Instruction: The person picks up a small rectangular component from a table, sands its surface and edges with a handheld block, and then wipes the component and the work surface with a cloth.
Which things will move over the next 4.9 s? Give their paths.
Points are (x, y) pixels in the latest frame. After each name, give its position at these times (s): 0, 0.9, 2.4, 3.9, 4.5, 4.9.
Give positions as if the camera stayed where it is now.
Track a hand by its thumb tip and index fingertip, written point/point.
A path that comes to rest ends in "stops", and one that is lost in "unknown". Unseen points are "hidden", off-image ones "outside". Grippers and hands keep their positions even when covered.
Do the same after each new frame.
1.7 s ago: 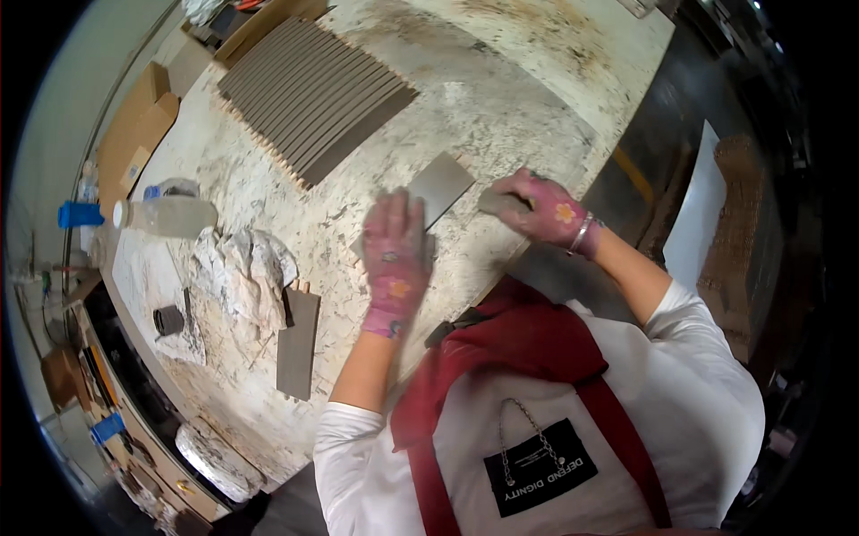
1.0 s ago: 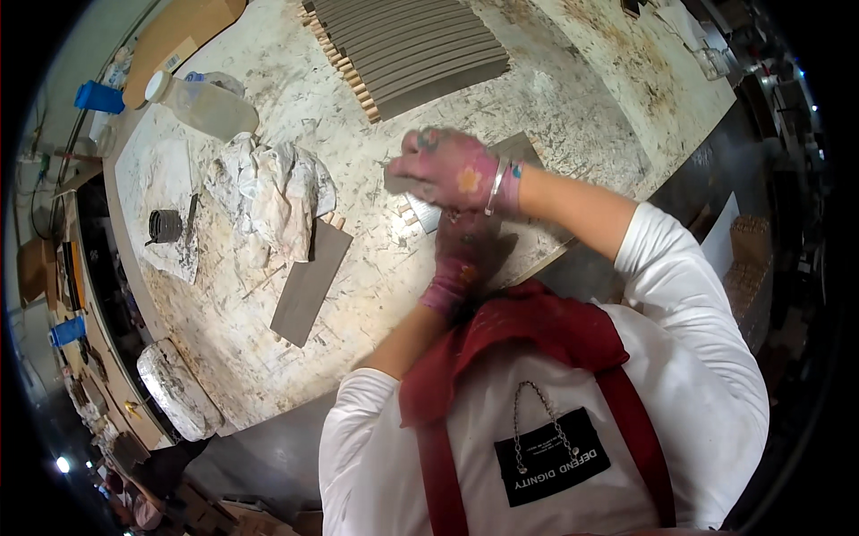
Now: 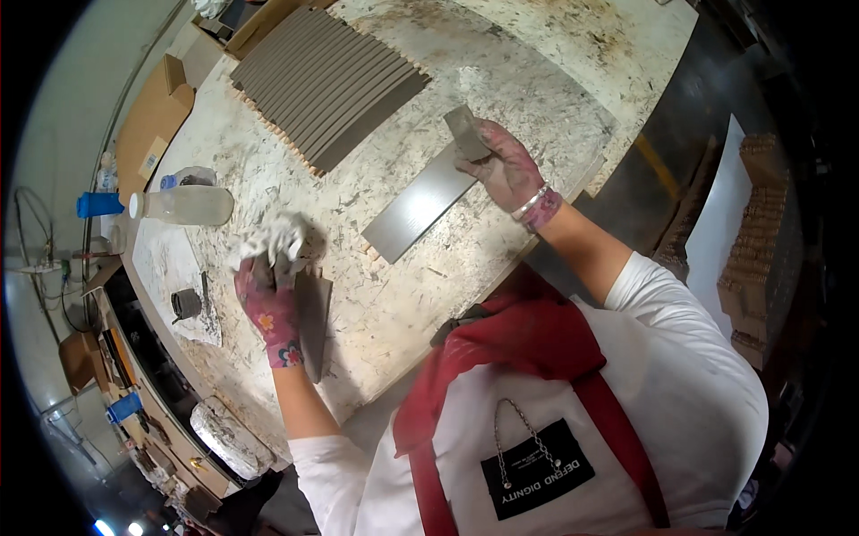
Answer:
small gray sanding block: (466, 133) (531, 128) (458, 116) (459, 148) (422, 161) (393, 171)
stained white cloth: (278, 244) (408, 150) (323, 218) (255, 267) stops
gray rectangular panel with dowels: (423, 202) hidden (421, 201) (421, 180) (400, 198) (385, 223)
left hand: (285, 263)/(269, 248) (473, 157)/(464, 127) (351, 224)/(340, 194) (412, 218)/(399, 176) (477, 233)/(453, 202) (367, 216)/(359, 194)
right hand: (487, 128)/(468, 123) (517, 144)/(514, 130) (476, 116)/(462, 109) (455, 162)/(457, 141) (393, 256)/(372, 264) (406, 176)/(388, 167)

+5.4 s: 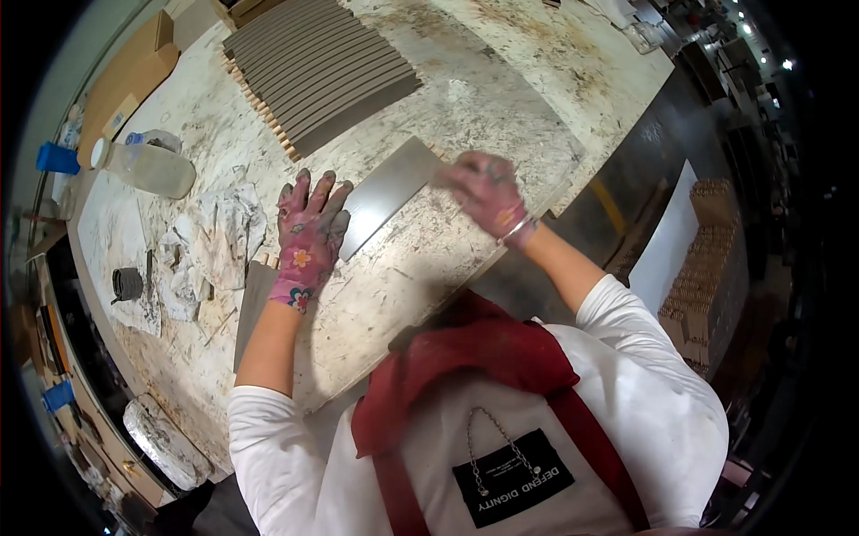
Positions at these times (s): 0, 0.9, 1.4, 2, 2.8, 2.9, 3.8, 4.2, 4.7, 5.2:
small gray sanding block: (447, 177) (416, 133) (422, 133) (421, 137) (481, 149) (481, 149) (416, 122) (290, 214) (242, 244) (202, 324)
stained white cloth: (209, 249) (293, 207) (338, 200) (322, 216) (254, 225) (220, 236) stops
gray rectangular panel with dowels: (381, 197) (385, 195) (398, 186) (390, 189) (380, 196) (383, 195) (366, 239) (344, 283) hidden hidden
left hand: (341, 215)/(345, 191) (354, 194)/(352, 173) (400, 210)/(402, 173) (330, 207)/(329, 170) (278, 208)/(258, 165) (356, 233)/(352, 187) (368, 277)/(367, 251) (309, 280)/(294, 271) (347, 320)/(322, 322) (320, 328)/(312, 330)
right hand: (455, 186)/(443, 173) (434, 129)/(422, 121) (442, 129)/(425, 126) (442, 131)/(423, 126) (501, 150)/(485, 141) (500, 150)/(484, 141) (452, 136)/(428, 132) (322, 203)/(311, 205) (264, 219)/(252, 231) (210, 300)/(205, 316)

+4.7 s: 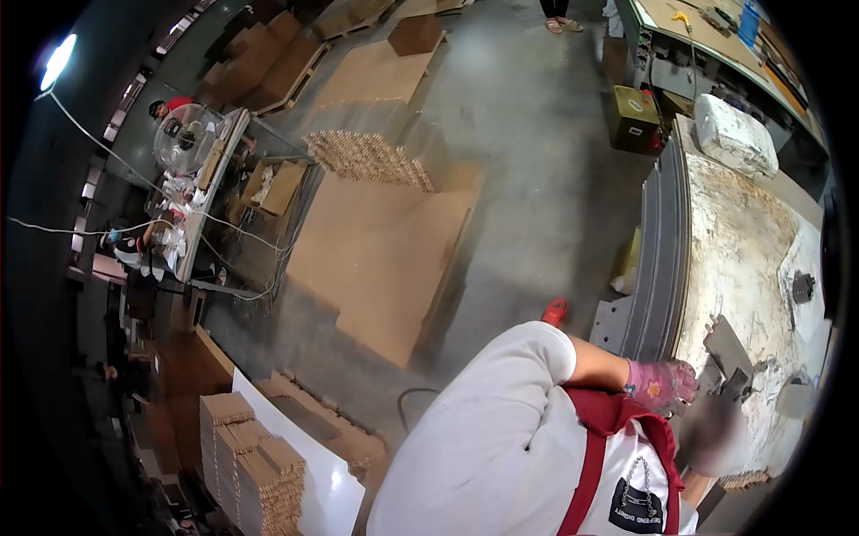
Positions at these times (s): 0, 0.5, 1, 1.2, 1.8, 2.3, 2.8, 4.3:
small gray sanding block: (734, 385) (756, 328) (757, 271) (753, 266) (746, 275) (744, 264) stops
left hand: (666, 420)/(685, 412) (688, 413)/(688, 396) (659, 297)/(660, 293) (575, 266)/(576, 265) (527, 257)/(530, 254) (543, 243)/(540, 242) (562, 252)/(558, 252) (552, 259)/(551, 258)
right hand: (726, 417)/(730, 397) (757, 361)/(755, 337) (764, 288)/(760, 269) (759, 279)/(752, 264) (755, 280)/(747, 270) (753, 271)/(745, 259) stops

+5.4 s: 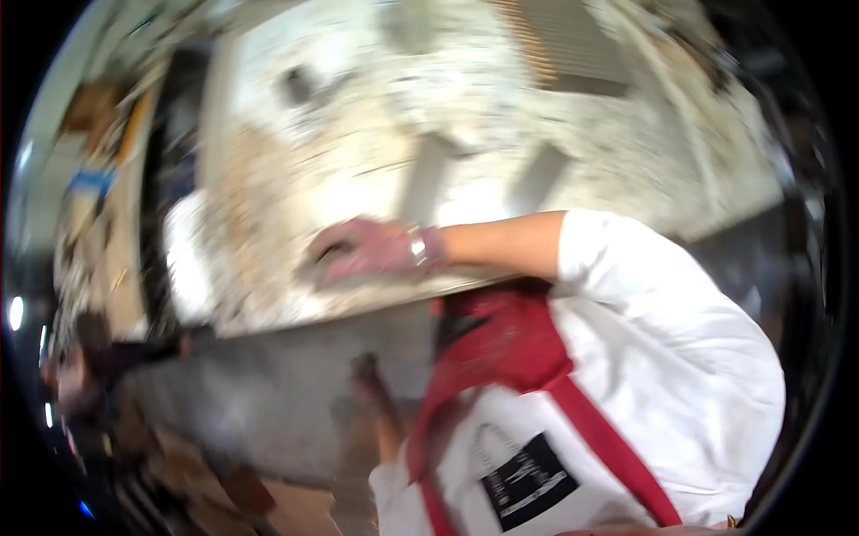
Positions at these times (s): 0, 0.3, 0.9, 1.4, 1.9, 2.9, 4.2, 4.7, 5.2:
small gray sanding block: (319, 265) (570, 139) (551, 143) (583, 144) (586, 145) (468, 203) (513, 138) (516, 130) (491, 156)
stained white cloth: (436, 94) (436, 94) (436, 94) (436, 94) (461, 106) (387, 141) stops
gray rectangular panel with dowels: (534, 188) (534, 188) (544, 182) (529, 189) (533, 187) (514, 202) (511, 190) stops
left hand: (365, 358)/(366, 352) (469, 267)/(463, 247) (535, 214)/(531, 174) (549, 220)/(560, 203) (458, 118)/(440, 94) (542, 206)/(524, 177) (505, 213)/(466, 177) (505, 216)/(467, 183) (500, 215)/(465, 184)
right hand: (346, 275)/(329, 254) (572, 154)/(562, 139) (560, 152)/(553, 136) (598, 153)/(583, 134) (602, 139)/(581, 132) (487, 205)/(468, 200) (519, 141)/(512, 124) (518, 133)/(509, 116) (499, 159)/(487, 141)

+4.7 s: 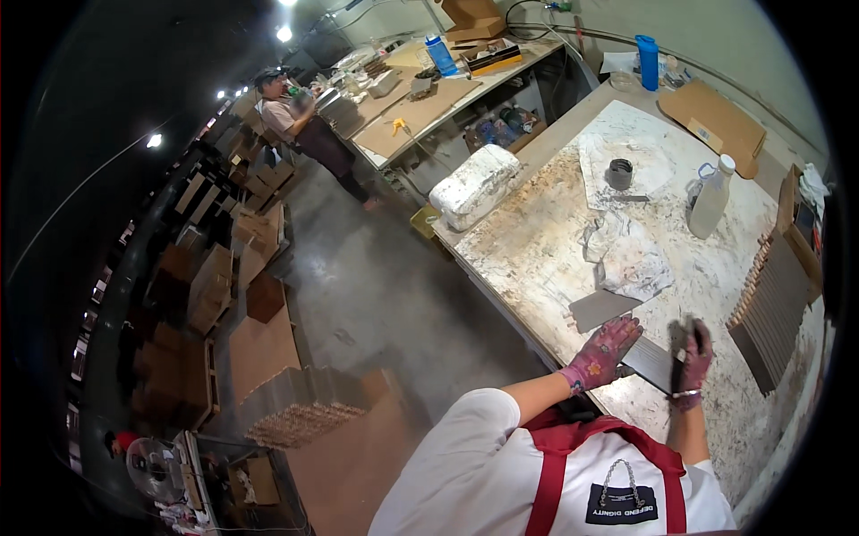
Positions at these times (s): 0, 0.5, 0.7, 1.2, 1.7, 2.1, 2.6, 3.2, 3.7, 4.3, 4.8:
small gray sanding block: (690, 336) (662, 332) (712, 338) (698, 340) (695, 339) (692, 340) (711, 344) (701, 340) (711, 339) (730, 374) (729, 400)
stained white cloth: (627, 256) (627, 256) (627, 256) (627, 256) (627, 256) (627, 256) (627, 256) (627, 256) (627, 256) (592, 230) (568, 236)
left hand: (629, 372)/(636, 330) (628, 369)/(634, 329) (628, 370)/(637, 329) (630, 369)/(637, 329) (628, 370)/(635, 329) (628, 369)/(636, 329) (628, 370)/(635, 331) (650, 388)/(671, 347) (637, 389)/(655, 358) (572, 231)/(583, 219) (655, 396)/(682, 378)
right hand: (689, 338)/(696, 325) (664, 338)/(670, 323) (715, 338)/(718, 324) (704, 343)/(707, 329) (696, 343)/(704, 330) (695, 344)/(702, 332) (716, 344)/(718, 333) (707, 341)/(711, 330) (717, 341)/(716, 331) (734, 381)/(739, 369) (731, 403)/(738, 397)

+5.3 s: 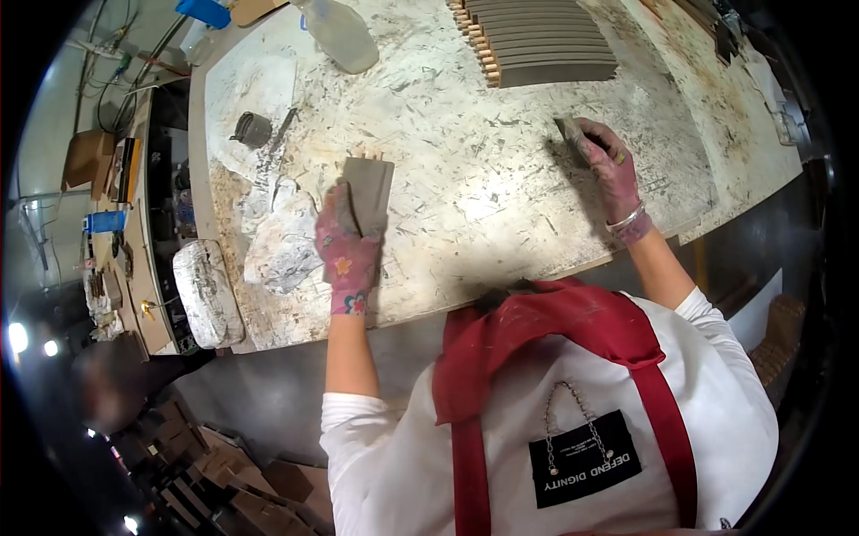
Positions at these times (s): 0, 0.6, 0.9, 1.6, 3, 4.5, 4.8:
small gray sanding block: (573, 141) (575, 167) (601, 165) (660, 92) (661, 131) (603, 126) (523, 183)
gray rectangular panel with dowels: (557, 74) (557, 74) (557, 74) (557, 74) (571, 100) (558, 163) (569, 161)
left hand: (380, 218)/(339, 187) (390, 237)/(338, 202) (392, 245)/(345, 209) (378, 235)/(331, 222) (559, 124)/(562, 81) (597, 209)/(596, 170) (601, 215)/(591, 189)
right hand: (584, 144)/(577, 124) (577, 176)/(579, 157) (603, 171)/(603, 159) (669, 89)/(656, 83) (675, 135)/(660, 123) (614, 140)/(602, 115) (548, 191)/(529, 187)

